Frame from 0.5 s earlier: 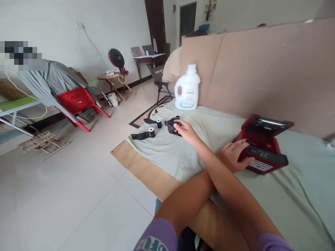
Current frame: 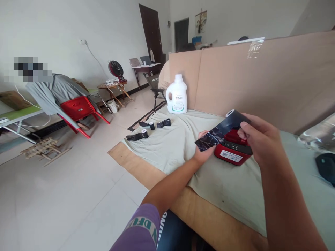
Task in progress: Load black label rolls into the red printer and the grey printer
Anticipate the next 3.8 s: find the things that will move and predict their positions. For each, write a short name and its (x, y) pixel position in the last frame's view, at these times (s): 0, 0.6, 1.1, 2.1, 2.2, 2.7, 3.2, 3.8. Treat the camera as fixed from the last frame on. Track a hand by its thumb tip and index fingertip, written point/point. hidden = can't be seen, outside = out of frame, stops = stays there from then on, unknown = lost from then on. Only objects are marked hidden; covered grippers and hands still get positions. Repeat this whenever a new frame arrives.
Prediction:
red label printer: (233, 148) (233, 148) (233, 148) (233, 148) (236, 142) (239, 145) stops
black label roll: (237, 119) (225, 134) (224, 138) (232, 146) (234, 147) (235, 153) hidden hidden
left hand: (219, 143)/(212, 135) (218, 138)/(213, 126) (222, 141)/(214, 135) (235, 156)/(225, 144) (235, 156)/(225, 145) (233, 158)/(229, 148) (220, 145)/(221, 139) (218, 143)/(220, 138)
right hand: (241, 124)/(237, 115) (231, 135)/(226, 127) (227, 142)/(223, 137) (235, 137)/(236, 136) (242, 131)/(243, 133) (254, 137)/(251, 137) (249, 143)/(252, 132) (250, 144)/(250, 134)

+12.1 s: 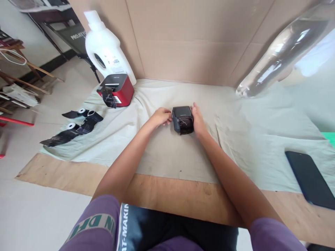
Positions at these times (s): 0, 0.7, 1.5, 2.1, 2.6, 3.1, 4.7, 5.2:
black label roll: (94, 118) (94, 118) (94, 118) (94, 118) (94, 118) (94, 118) (93, 105) (189, 108)
black label roll: hidden hidden (183, 122) (182, 118) (185, 108) (101, 107) (99, 126) (99, 126)
left hand: (171, 115)/(173, 115) (172, 122)/(174, 120) (173, 119)/(174, 119) stops
right hand: (193, 105)/(192, 100) (190, 115)/(195, 106) (194, 113)/(192, 107) (188, 112)/(185, 111) (188, 110)/(184, 106) (103, 105)/(93, 99) (92, 100)/(92, 94) (190, 109)/(187, 105)

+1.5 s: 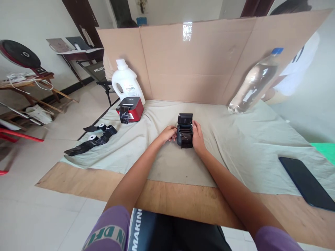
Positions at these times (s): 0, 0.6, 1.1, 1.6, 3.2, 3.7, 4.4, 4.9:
black label roll: (111, 130) (111, 130) (111, 130) (111, 130) (115, 120) (191, 122) (184, 130) (186, 132)
black label roll: (186, 134) (185, 130) (187, 122) (124, 120) (115, 137) stops
right hand: (195, 126)/(193, 121) (190, 126)/(187, 125) (190, 124)/(187, 120) (125, 119)/(118, 115) (115, 116)/(115, 112) (192, 122)/(189, 119) (186, 127)/(185, 125) (189, 121)/(188, 120)

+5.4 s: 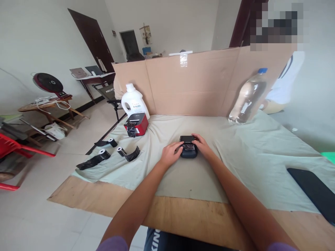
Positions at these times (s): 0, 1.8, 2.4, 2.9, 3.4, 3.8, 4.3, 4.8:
red label printer: (137, 125) (137, 125) (136, 124) (164, 128) (186, 138) stops
dark grey label printer: (188, 146) (252, 134) stops
left hand: (182, 148)/(184, 143) (240, 139)/(238, 126) (126, 125)/(129, 126) (154, 132)/(157, 132) (179, 141)/(176, 133) (180, 143)/(178, 134) (180, 144)/(177, 136) (177, 141)/(178, 140)
right hand: (192, 141)/(190, 135) (273, 129)/(282, 127) (135, 133)/(142, 119) (160, 139)/(172, 119) (192, 139)/(194, 129) (192, 141)/(197, 130) (194, 143)/(197, 133) (196, 141)/(195, 137)

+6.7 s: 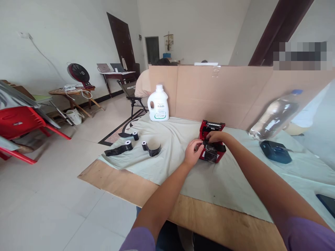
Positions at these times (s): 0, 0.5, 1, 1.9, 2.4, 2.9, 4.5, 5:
black label roll: (210, 144) (213, 130) (166, 123) (153, 134) stops
black label roll: (145, 146) (145, 146) (145, 146) (145, 146) (149, 144) (212, 135) (211, 151) (210, 150)
right hand: (209, 144)/(206, 143) (213, 127)/(212, 130) (164, 118)/(165, 118) (147, 136)/(147, 132) (150, 145)/(150, 142) (218, 137)/(213, 131) (220, 142)/(217, 131) (220, 142)/(220, 132)

